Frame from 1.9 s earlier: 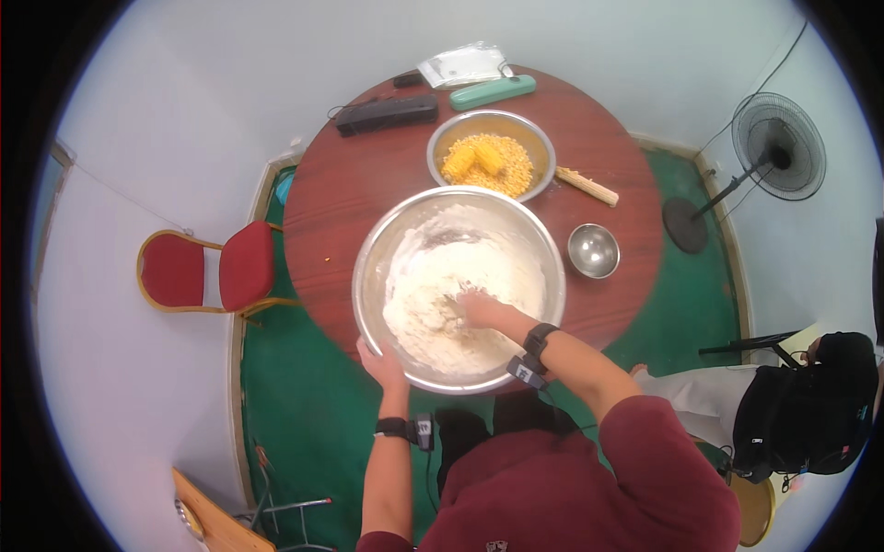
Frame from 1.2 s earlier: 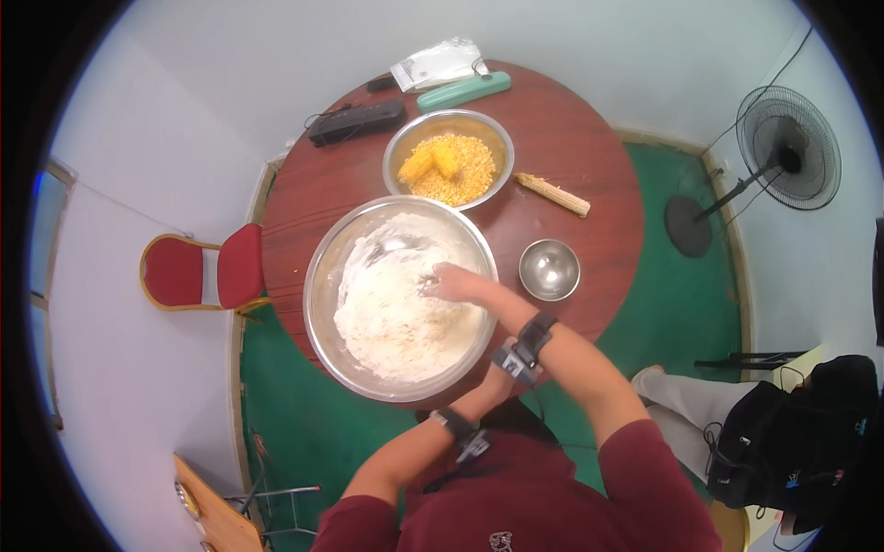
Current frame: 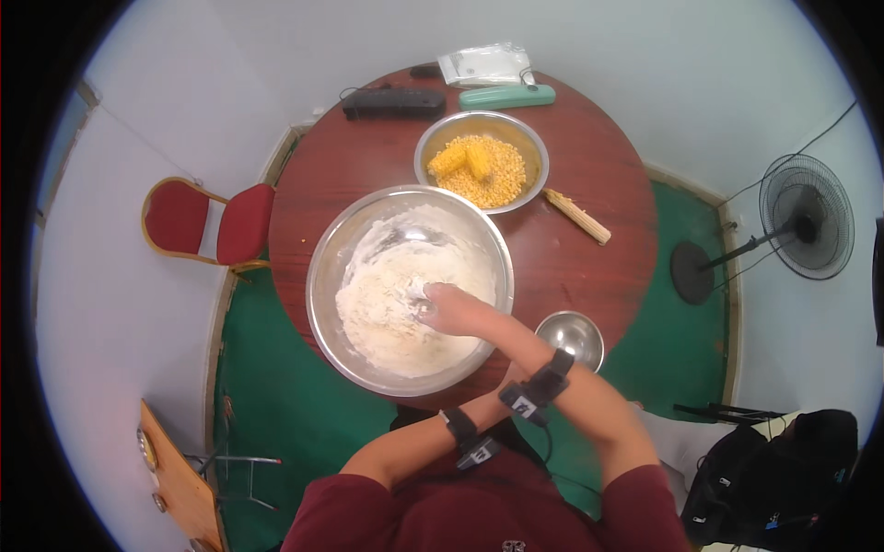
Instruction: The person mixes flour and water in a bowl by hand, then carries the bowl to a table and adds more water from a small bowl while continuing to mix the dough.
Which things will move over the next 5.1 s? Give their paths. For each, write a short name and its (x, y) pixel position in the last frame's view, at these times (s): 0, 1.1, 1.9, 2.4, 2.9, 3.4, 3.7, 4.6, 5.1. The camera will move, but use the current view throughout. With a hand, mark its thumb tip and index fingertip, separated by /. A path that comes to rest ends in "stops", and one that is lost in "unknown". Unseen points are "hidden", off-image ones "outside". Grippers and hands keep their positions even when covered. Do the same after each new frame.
small steel bowl: (570, 341) (324, 319) (344, 289) (368, 282) (333, 267) (333, 260) stops
crumbly flour dough: (409, 304) (434, 302) (424, 307) (450, 312) (426, 308) (418, 309) (428, 310) (426, 307) (421, 308)
left hand: (548, 371)/(545, 345) (305, 331)/(323, 309) (323, 294)/(341, 281) (339, 272)/(355, 273) (316, 269)/(338, 262) (313, 265)/(334, 254) stops
right hand: (421, 311)/(424, 295) (418, 339)/(420, 331) (402, 337)/(413, 332) (433, 304)/(436, 307) (428, 337)/(421, 322) (414, 317)/(414, 306) (426, 297)/(427, 299) (433, 305)/(431, 292) (432, 311)/(428, 302)

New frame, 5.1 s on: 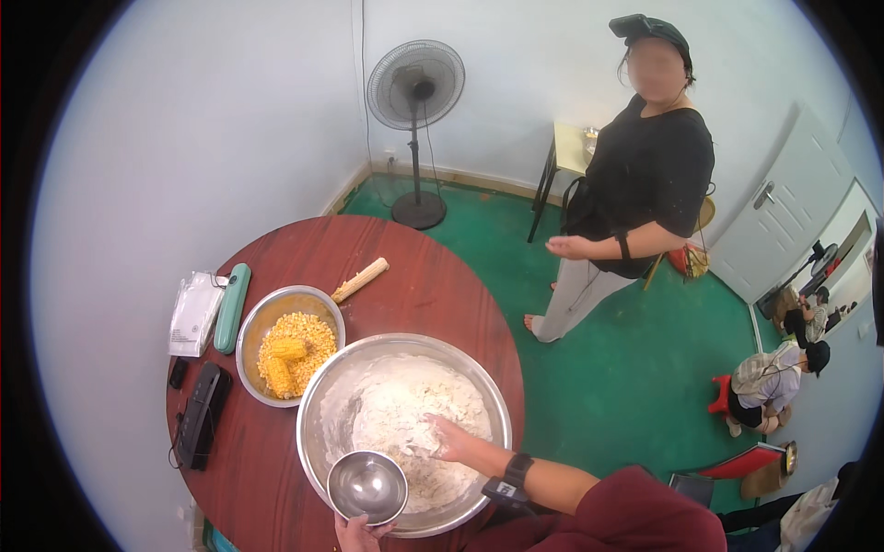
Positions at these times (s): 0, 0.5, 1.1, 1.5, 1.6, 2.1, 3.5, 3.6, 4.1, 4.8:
crumbly flour dough: (417, 428) (422, 427) (419, 428) (419, 426) (414, 427) (352, 415) (423, 424) stops
left hand: (367, 516)/(349, 495) (364, 518)/(347, 498) (367, 518)/(353, 498) (374, 517)/(359, 498) (373, 518)/(360, 499) (376, 518)/(364, 502) (374, 510)/(367, 494) (374, 510)/(369, 495) (366, 509)/(362, 496) (368, 510)/(351, 489)
right hand: (423, 417)/(412, 422) (418, 425)/(415, 430) (429, 410)/(418, 420) (428, 405)/(407, 409) (423, 410)/(402, 409) (445, 516)/(401, 495) (435, 421)/(426, 427) (434, 424)/(428, 430) (406, 450)/(409, 439) (449, 454)/(441, 444)

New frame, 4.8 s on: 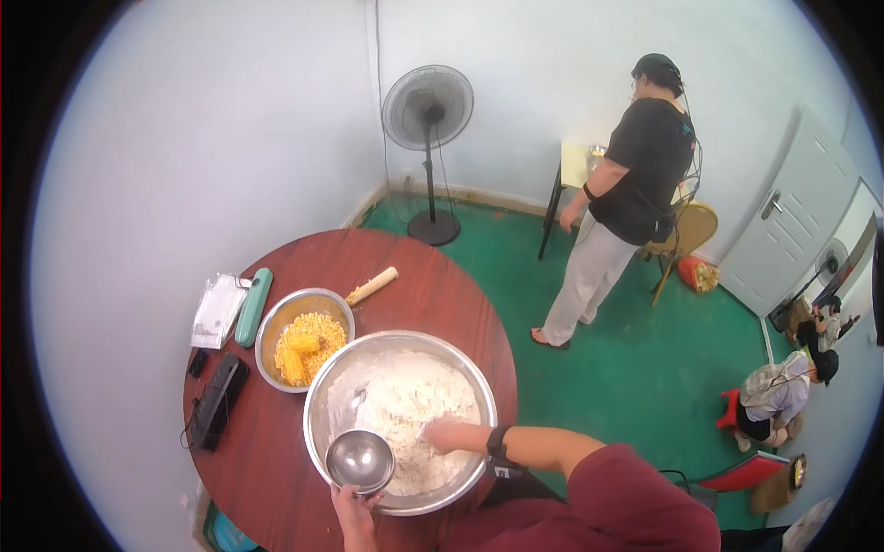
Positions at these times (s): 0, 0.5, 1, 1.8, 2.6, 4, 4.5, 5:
small steel bowl: (360, 462) (361, 455) (359, 457) (361, 456) (365, 457) (369, 447) (379, 455) (381, 449)
right hand: (440, 448)/(433, 438) (430, 445)/(420, 435) (448, 452)/(443, 450) (447, 451)/(441, 442) (460, 457)/(455, 454) (462, 443)/(465, 440) (449, 456)/(446, 450) (449, 454)/(446, 452)

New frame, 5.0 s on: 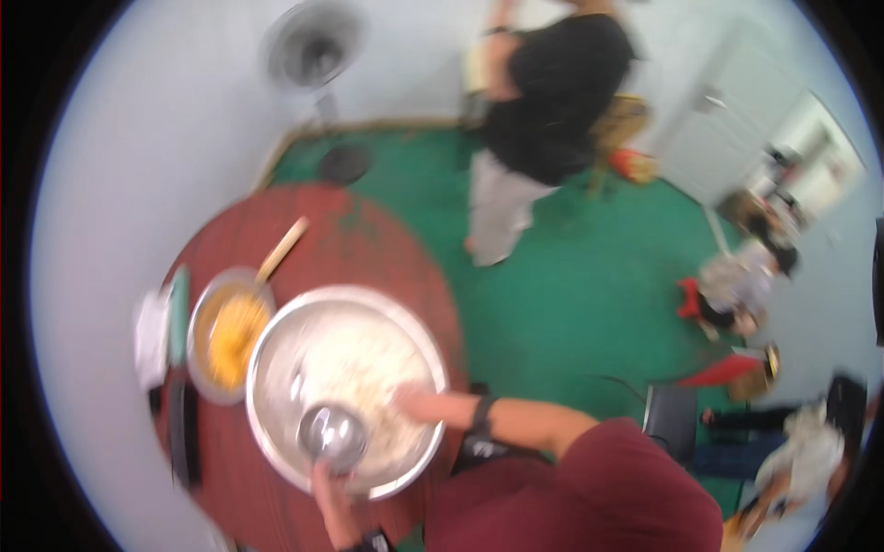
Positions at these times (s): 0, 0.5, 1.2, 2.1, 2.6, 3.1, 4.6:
small steel bowl: (331, 437) (342, 444) (278, 474) (281, 501) (269, 493) stops
crumbly flour dough: (363, 384) (362, 390) (360, 396) (365, 395) (364, 396) (362, 399) (371, 400)
left hand: (325, 463)/(321, 451) (335, 470)/(319, 460) (287, 503)/(288, 490) (291, 518)/(293, 513) (280, 480)/(275, 466) (310, 474)/(293, 464) (334, 488)/(312, 484)
right hand: (408, 411)/(405, 408) (418, 419)/(414, 412) (400, 402)/(403, 388) (374, 401)/(375, 392) (376, 377)/(379, 366) (368, 392)/(370, 389) (380, 426)/(374, 418)

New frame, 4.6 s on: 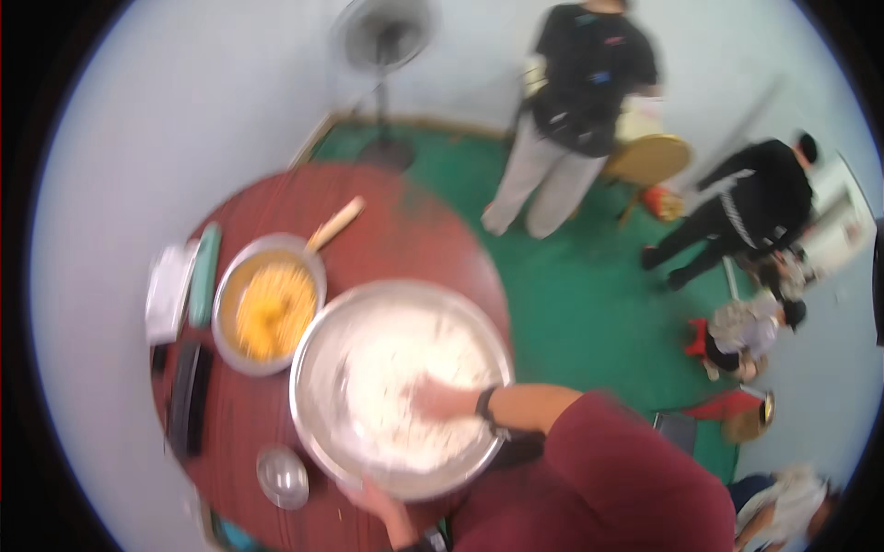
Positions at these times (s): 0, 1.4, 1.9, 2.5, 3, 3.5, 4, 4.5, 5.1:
crumbly flour dough: (414, 389) (407, 384) (409, 399) (407, 397) (406, 394) (455, 391) (416, 400) (423, 394) (418, 393)
left hand: (367, 475)/(340, 469) (364, 471)/(342, 464) (364, 472)/(345, 464) (360, 470)/(340, 462) (347, 468)/(322, 461) (539, 479)/(549, 431) (508, 506)/(518, 471) (393, 445)/(377, 418) (340, 440)/(312, 415)
right hand: (421, 417)/(415, 408) (390, 453)/(391, 448) (363, 359)/(361, 356) (458, 440)/(453, 420) (442, 432)/(441, 429) (466, 451)/(451, 449) (452, 450)/(448, 443) (455, 448)/(454, 440) (450, 431)/(449, 422)

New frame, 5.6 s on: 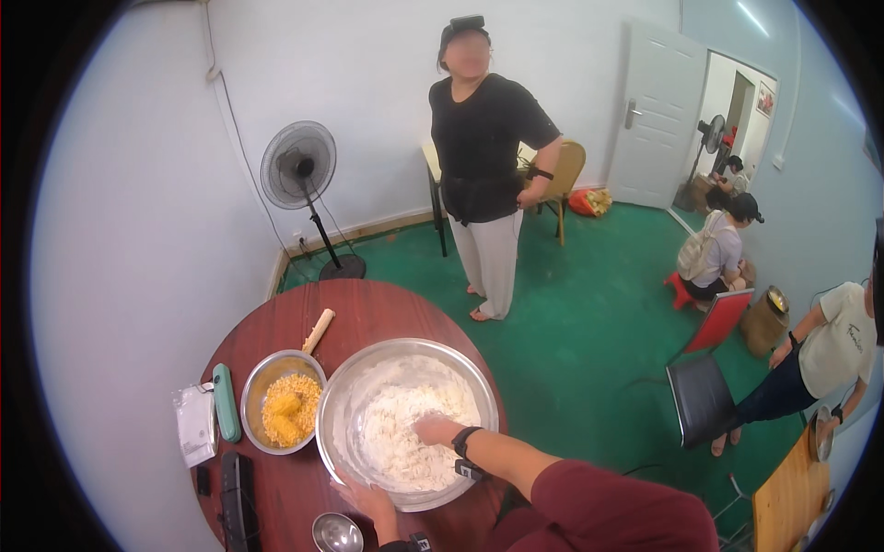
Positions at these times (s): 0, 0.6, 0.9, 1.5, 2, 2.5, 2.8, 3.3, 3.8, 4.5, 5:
crumbly flour dough: (417, 433) (415, 437) (402, 426) (424, 437) (430, 451) (428, 453) (426, 457) (429, 450) (439, 458) (447, 443) (437, 453)
left hand: (372, 488)/(336, 471) (365, 484)/(341, 475) (353, 482)/(334, 470) (370, 452)/(350, 438) (374, 457)/(354, 440) (373, 456)/(354, 437) (376, 458)/(356, 439) (377, 460)/(357, 438) (376, 499)/(348, 482) (386, 499)/(363, 490) (403, 485)/(383, 476)
right hand: (424, 434)/(423, 433) (405, 424)/(407, 424) (422, 452)/(422, 450) (440, 480)/(442, 478) (432, 477)/(433, 475) (435, 455)/(438, 453) (441, 434)/(440, 426) (438, 490)/(437, 479) (448, 484)/(446, 481) (442, 463)/(443, 460) (449, 484)/(456, 479)

